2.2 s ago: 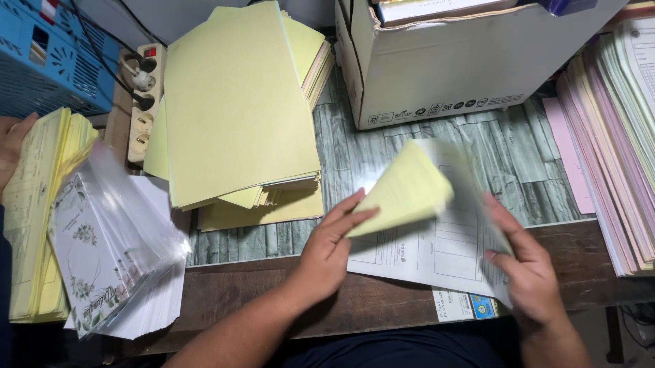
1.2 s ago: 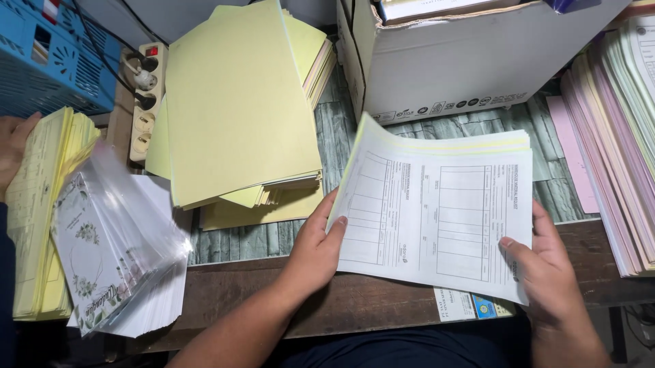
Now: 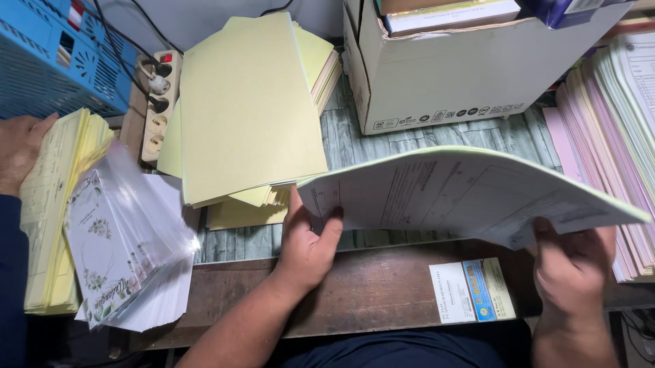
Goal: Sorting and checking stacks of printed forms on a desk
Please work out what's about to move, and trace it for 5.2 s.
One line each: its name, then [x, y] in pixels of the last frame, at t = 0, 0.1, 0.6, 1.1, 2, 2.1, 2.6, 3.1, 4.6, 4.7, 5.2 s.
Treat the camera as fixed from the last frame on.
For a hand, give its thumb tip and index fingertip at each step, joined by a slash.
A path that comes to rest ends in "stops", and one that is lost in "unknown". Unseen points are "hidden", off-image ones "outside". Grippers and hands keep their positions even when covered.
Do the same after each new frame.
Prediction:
stack of white and yellow printed forms: [455, 194] [450, 186] [450, 202] [432, 229] [441, 237] [442, 235] [438, 237] [437, 237] [440, 241] [449, 241] [456, 246]
batch of yellow-backed printed forms: [249, 110] [249, 110] [249, 110] [249, 110] [243, 109] [242, 108] [245, 90] [227, 74] hidden hidden hidden
left hand: [337, 214]/[333, 190] [335, 209]/[333, 186] [334, 209]/[338, 180] [343, 223]/[347, 194] [254, 192]/[251, 157] [254, 191]/[249, 158] [205, 159]/[211, 136] [196, 148]/[203, 140] [353, 249]/[313, 205] [352, 247]/[303, 201] [345, 251]/[355, 245]
right hand: [538, 221]/[567, 204] [532, 220]/[549, 198] [547, 231]/[554, 206] [518, 231]/[522, 199] [521, 227]/[530, 192] [522, 226]/[530, 192] [521, 227]/[527, 195] [519, 228]/[523, 193] [523, 238]/[525, 211] [537, 242]/[546, 220] [562, 252]/[577, 219]

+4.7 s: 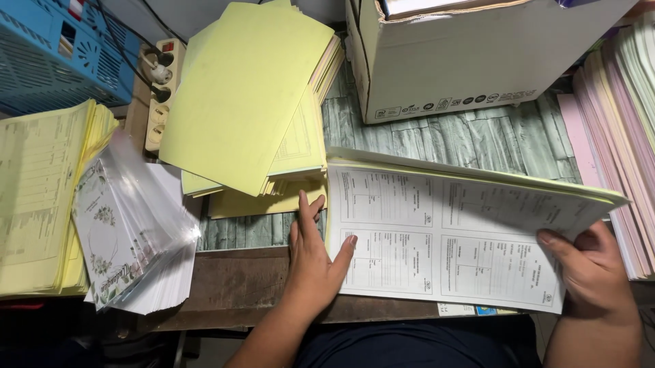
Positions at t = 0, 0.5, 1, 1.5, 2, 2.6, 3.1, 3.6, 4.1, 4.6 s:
stack of white and yellow printed forms: [450, 233] [456, 239] [462, 216] [460, 205] [438, 206] [433, 230] [441, 234] [439, 244] [435, 227] [436, 218]
left hand: [350, 238]/[302, 191] [340, 242]/[351, 236] [342, 243]/[324, 215] [339, 237]/[322, 211] [331, 227]/[320, 215] [346, 236]/[325, 202] [349, 256]/[358, 212] [361, 274]/[372, 214] [348, 259]/[345, 200] [341, 240]/[330, 195]
right hand: [545, 235]/[556, 214] [570, 246]/[588, 213] [561, 244]/[571, 264] [542, 240]/[558, 237] [519, 242]/[533, 251] [522, 244]/[517, 212] [512, 271]/[525, 218] [503, 280]/[502, 215] [524, 276]/[546, 202] [528, 262]/[530, 212]

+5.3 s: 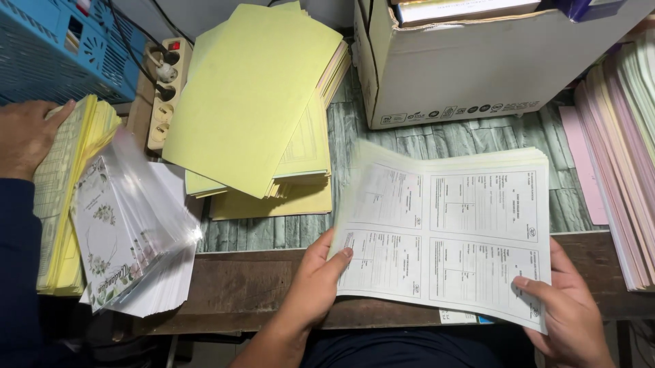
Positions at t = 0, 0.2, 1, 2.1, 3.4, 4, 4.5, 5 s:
stack of white and yellow printed forms: [435, 235] [467, 215] [452, 217] [471, 211] [438, 220] [463, 210] [480, 197] [438, 242]
left hand: [349, 248]/[355, 213] [350, 255]/[353, 218] [349, 252]/[349, 221] [355, 260]/[352, 220] [340, 209]/[341, 190] [336, 217]/[321, 184] [346, 214]/[338, 194] [342, 220]/[341, 193]
right hand: [517, 279]/[525, 229] [550, 287]/[570, 258] [546, 276]/[546, 230] [550, 295]/[556, 252] [533, 229]/[553, 194] [562, 216]/[597, 208] [542, 219]/[558, 203] [531, 233]/[546, 190]

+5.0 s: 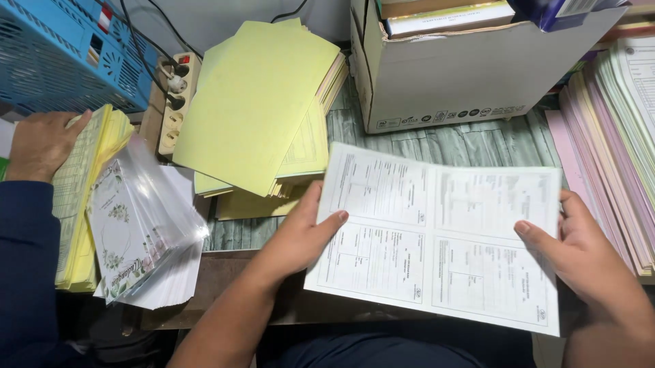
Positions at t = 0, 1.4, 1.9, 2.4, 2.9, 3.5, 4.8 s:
stack of white and yellow printed forms: [435, 235] [419, 223] [414, 146] [437, 141] [440, 116] [442, 206] [448, 197]
left hand: [345, 213]/[344, 190] [319, 200]/[344, 188] [345, 187]/[353, 190] [347, 198]/[347, 189] [359, 191]/[357, 167] [363, 206]/[359, 183] [332, 213]/[324, 192]
right hand: [523, 226]/[537, 186] [439, 183]/[437, 190] [467, 180]/[475, 153] [482, 192]/[512, 162] [462, 168]/[474, 145] [488, 235]/[515, 219] [531, 222]/[548, 222]

